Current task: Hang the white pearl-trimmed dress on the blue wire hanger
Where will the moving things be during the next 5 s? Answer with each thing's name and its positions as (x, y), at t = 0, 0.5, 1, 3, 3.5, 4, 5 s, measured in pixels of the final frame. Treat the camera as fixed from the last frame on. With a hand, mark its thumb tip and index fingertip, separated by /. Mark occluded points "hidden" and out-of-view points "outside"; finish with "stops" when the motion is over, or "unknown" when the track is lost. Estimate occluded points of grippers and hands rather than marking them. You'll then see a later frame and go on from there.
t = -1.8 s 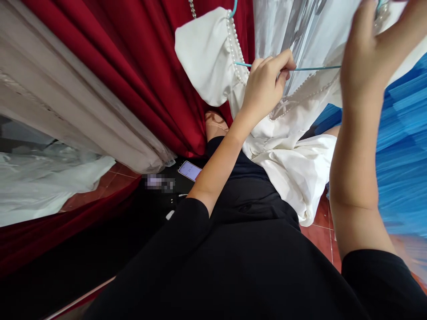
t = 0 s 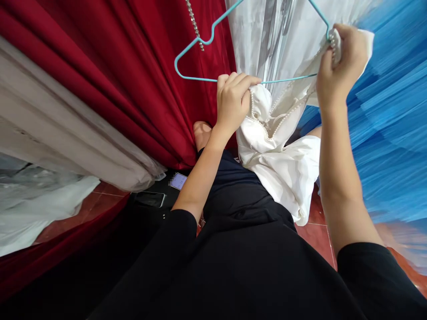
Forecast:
white pearl-trimmed dress: (274, 149) (276, 146) (276, 151) (271, 147) (272, 145) (273, 142) (263, 140)
blue wire hanger: (267, 49) (261, 47) (278, 47) (289, 50) (290, 52) (279, 52) (283, 53)
left hand: (254, 86)/(261, 85) (245, 79)/(253, 84) (252, 84)/(264, 85) (261, 85)/(272, 87) (259, 88)/(273, 90) (258, 90)/(271, 91) (182, 30)/(189, 24)
right hand: (332, 47)/(332, 26) (358, 50)/(350, 70) (298, 88)/(297, 87) (359, 71)/(361, 59) unknown

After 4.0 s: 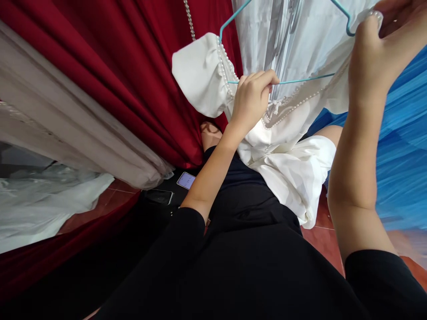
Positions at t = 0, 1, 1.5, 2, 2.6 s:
white pearl-trimmed dress: (280, 142) (270, 140) (275, 150) (281, 158) (284, 154)
blue wire hanger: (287, 50) (291, 51) (277, 49) (272, 49) (268, 50)
left hand: (265, 90)/(278, 90) (191, 33)/(197, 28) (256, 107)/(259, 99) (264, 87)/(264, 88) (260, 83)/(258, 89)
right hand: (375, 15)/(388, 11) (276, 80)/(274, 86) (274, 78)/(272, 84) unknown

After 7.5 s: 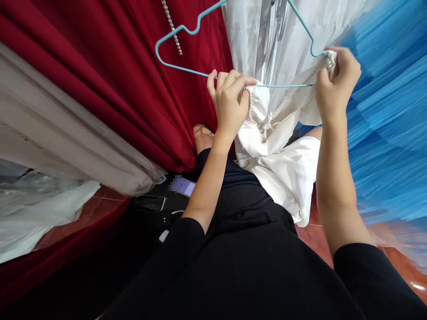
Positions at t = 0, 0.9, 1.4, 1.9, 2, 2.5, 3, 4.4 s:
white pearl-trimmed dress: (272, 153) (278, 155) (272, 162) (257, 149) (257, 151) (265, 151) (272, 146) (257, 149)
blue wire hanger: (252, 52) (261, 49) (280, 51) (276, 52) (276, 52) (277, 49) (269, 53) (267, 58)
left hand: (249, 85)/(255, 86) (255, 85)/(260, 89) (253, 98)/(252, 96) (170, 39)/(158, 40) (195, 26)/(183, 24) (266, 79)/(269, 87) (261, 84)/(263, 89) (191, 193)/(176, 190)

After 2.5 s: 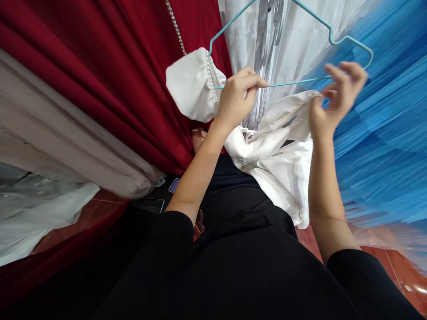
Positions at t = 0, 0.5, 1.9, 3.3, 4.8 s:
white pearl-trimmed dress: (264, 153) (271, 148) (256, 151) (257, 144) (274, 155)
blue wire hanger: (275, 53) (267, 56) (265, 62) (268, 59) (271, 61)
left hand: (264, 82)/(267, 90) (259, 87)/(261, 92) (191, 195)/(175, 192) (174, 80)/(176, 76) (265, 92)/(269, 93)
right hand: (320, 97)/(326, 73) (327, 34)/(328, 18) (268, 95)/(264, 91) (274, 89)/(265, 87) (323, 86)/(314, 95)

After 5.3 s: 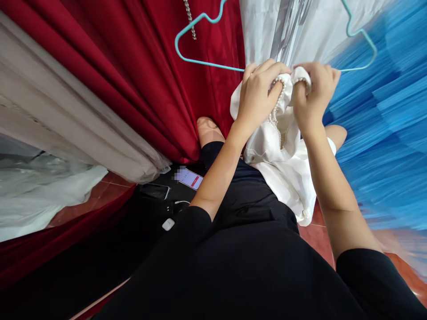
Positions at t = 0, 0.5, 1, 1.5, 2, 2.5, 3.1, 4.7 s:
white pearl-trimmed dress: (280, 156) (269, 147) (270, 149) (277, 148) (283, 140) (281, 145) (269, 142) (281, 151)
blue wire hanger: (280, 40) (295, 38) (301, 38) (287, 40) (283, 40) (292, 41) (291, 46) (283, 41)
left hand: (278, 85)/(296, 80) (193, 52)/(184, 61) (271, 43)/(275, 16) (279, 78)/(288, 83) (275, 78)/(284, 84) (277, 84)/(291, 84) (219, 47)/(218, 7) (267, 81)/(277, 79)
right hand: (305, 83)/(298, 72) (306, 80)/(303, 80) (304, 83)/(301, 84) (363, 90)/(372, 83) (398, 45)/(404, 42) (352, 19)/outside (288, 78)/(284, 81) (346, 57)/(355, 23)

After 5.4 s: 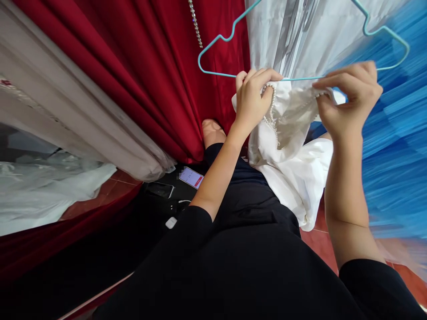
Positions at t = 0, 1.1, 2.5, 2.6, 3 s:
white pearl-trimmed dress: (290, 153) (270, 153) (280, 147) (280, 147) (271, 143)
blue wire hanger: (304, 46) (309, 48) (295, 51) (292, 49) (296, 57)
left hand: (272, 86)/(285, 85) (228, 26)/(231, 10) (272, 87)/(290, 87) (273, 87)/(291, 87) (222, 52)/(235, 25)
right hand: (322, 98)/(313, 89) (299, 88)/(297, 88) (308, 58)/(309, 36) (299, 69)/(296, 58) (296, 84)/(287, 84)

